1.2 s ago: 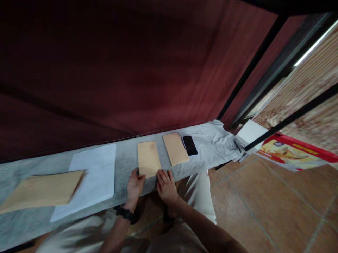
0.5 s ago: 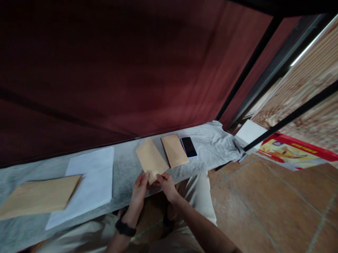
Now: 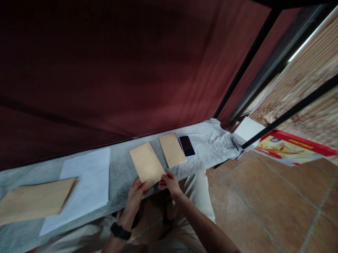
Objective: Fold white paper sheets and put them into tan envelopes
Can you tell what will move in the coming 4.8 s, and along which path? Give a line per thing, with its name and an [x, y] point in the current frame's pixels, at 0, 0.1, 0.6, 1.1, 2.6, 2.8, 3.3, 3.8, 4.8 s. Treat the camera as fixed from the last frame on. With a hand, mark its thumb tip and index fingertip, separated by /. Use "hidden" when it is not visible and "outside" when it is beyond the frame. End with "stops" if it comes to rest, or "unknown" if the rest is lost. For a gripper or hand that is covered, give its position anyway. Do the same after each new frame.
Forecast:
tan envelope: [147, 164] [149, 161] [171, 148] stops
left hand: [149, 182]/[147, 178] [152, 180]/[150, 176] [174, 164]/[170, 162] [175, 162]/[169, 161] [165, 157]/[164, 155] unknown

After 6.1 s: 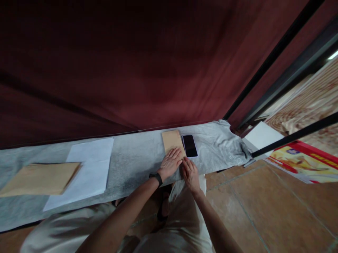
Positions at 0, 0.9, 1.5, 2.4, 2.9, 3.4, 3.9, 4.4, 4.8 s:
left hand: [181, 161]/[183, 152] [181, 152]/[182, 144] [179, 141]/[180, 135] [179, 156]/[183, 149] [179, 177]/[180, 164] [174, 183]/[174, 169] [119, 185]/[111, 173] [80, 181]/[72, 173] [111, 179]/[102, 174]
right hand: [184, 169]/[182, 160] [185, 169]/[182, 159] [185, 169]/[182, 158] [184, 170]/[181, 159] [185, 170]/[182, 161] [186, 173]/[186, 162] [162, 183]/[157, 174] stops

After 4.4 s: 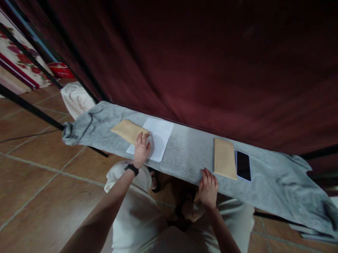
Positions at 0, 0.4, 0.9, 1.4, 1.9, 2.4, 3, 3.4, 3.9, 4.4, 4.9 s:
white paper sheet: [154, 138] [152, 138] [153, 138] [190, 151] [193, 154] [190, 155] [190, 153] [190, 154] [190, 155] [188, 152] [188, 151]
left hand: [150, 143]/[148, 136] [166, 154]/[161, 146] [159, 147]/[158, 149] [197, 172]/[198, 171] [177, 156]/[174, 148] [174, 155]/[174, 147] [196, 156]/[197, 150] [191, 147]/[191, 139] [181, 146]/[180, 139] [177, 145]/[176, 138] [192, 162]/[193, 154]
right hand: [203, 181]/[202, 170] [203, 181]/[202, 171] [203, 181]/[202, 171] [205, 166]/[201, 163] [204, 163]/[201, 162] [205, 166]/[207, 158] [192, 164]/[193, 155] [195, 162]/[198, 154] [192, 145]/[193, 139] [194, 159]/[196, 151] [195, 162]/[196, 154]

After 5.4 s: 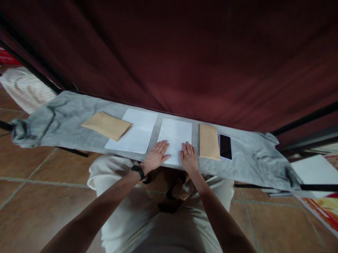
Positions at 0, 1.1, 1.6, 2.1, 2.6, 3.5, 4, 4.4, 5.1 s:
left hand: [170, 157]/[170, 146] [177, 156]/[180, 148] [176, 157]/[180, 148] [165, 157]/[163, 145] [184, 147]/[186, 141] [168, 158]/[174, 149] [168, 154]/[174, 151] [156, 163]/[166, 158] [157, 153]/[158, 151]
right hand: [182, 152]/[183, 144] [179, 154]/[180, 144] [181, 157]/[184, 147] [184, 161]/[188, 151] [178, 158]/[181, 150] [179, 160]/[182, 150] [185, 162]/[182, 151] [193, 167]/[184, 162] [188, 162]/[183, 159]

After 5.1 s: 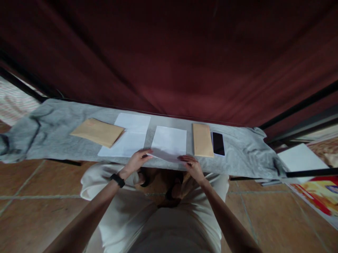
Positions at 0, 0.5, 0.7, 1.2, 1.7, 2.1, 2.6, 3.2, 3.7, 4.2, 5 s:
white paper sheet: [168, 145] [170, 141] [170, 140] [171, 136] [179, 121] [170, 136] [168, 140] [169, 139] [168, 140] [170, 139] [167, 145]
left hand: [152, 157]/[153, 154] [156, 146]/[155, 144] [156, 144]/[156, 142] [157, 138]/[156, 138] [159, 132]/[158, 132] [158, 136]/[156, 138] [156, 143]/[156, 141] [176, 152]/[177, 144] [164, 150]/[161, 141] [160, 146]/[158, 138] [154, 161]/[154, 153]
right hand: [183, 162]/[179, 160] [184, 151]/[183, 152] [184, 149]/[182, 150] [186, 144]/[184, 145] [198, 127]/[197, 126] [189, 131]/[189, 128] [178, 158]/[176, 150] [175, 166]/[174, 155] [178, 166]/[178, 155] [178, 166]/[178, 155] [183, 168]/[178, 159]

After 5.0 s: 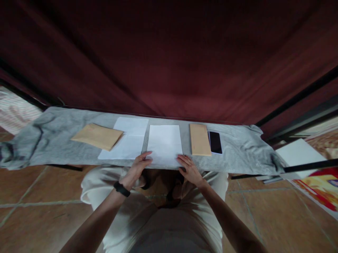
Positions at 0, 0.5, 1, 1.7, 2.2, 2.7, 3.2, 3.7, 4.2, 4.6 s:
white paper sheet: [165, 145] [164, 148] [165, 144] [166, 141] [166, 138] stops
left hand: [152, 161]/[152, 154] [144, 168]/[153, 158] [151, 155]/[151, 155] [152, 142]/[151, 147] [152, 138]/[151, 140] [152, 135]/[150, 137] [153, 135]/[150, 136] [153, 135]/[151, 137] [154, 137]/[154, 131] [170, 138]/[169, 133]
right hand: [181, 168]/[176, 159] [183, 166]/[176, 163] [181, 158]/[177, 156] [180, 145]/[179, 146] unknown

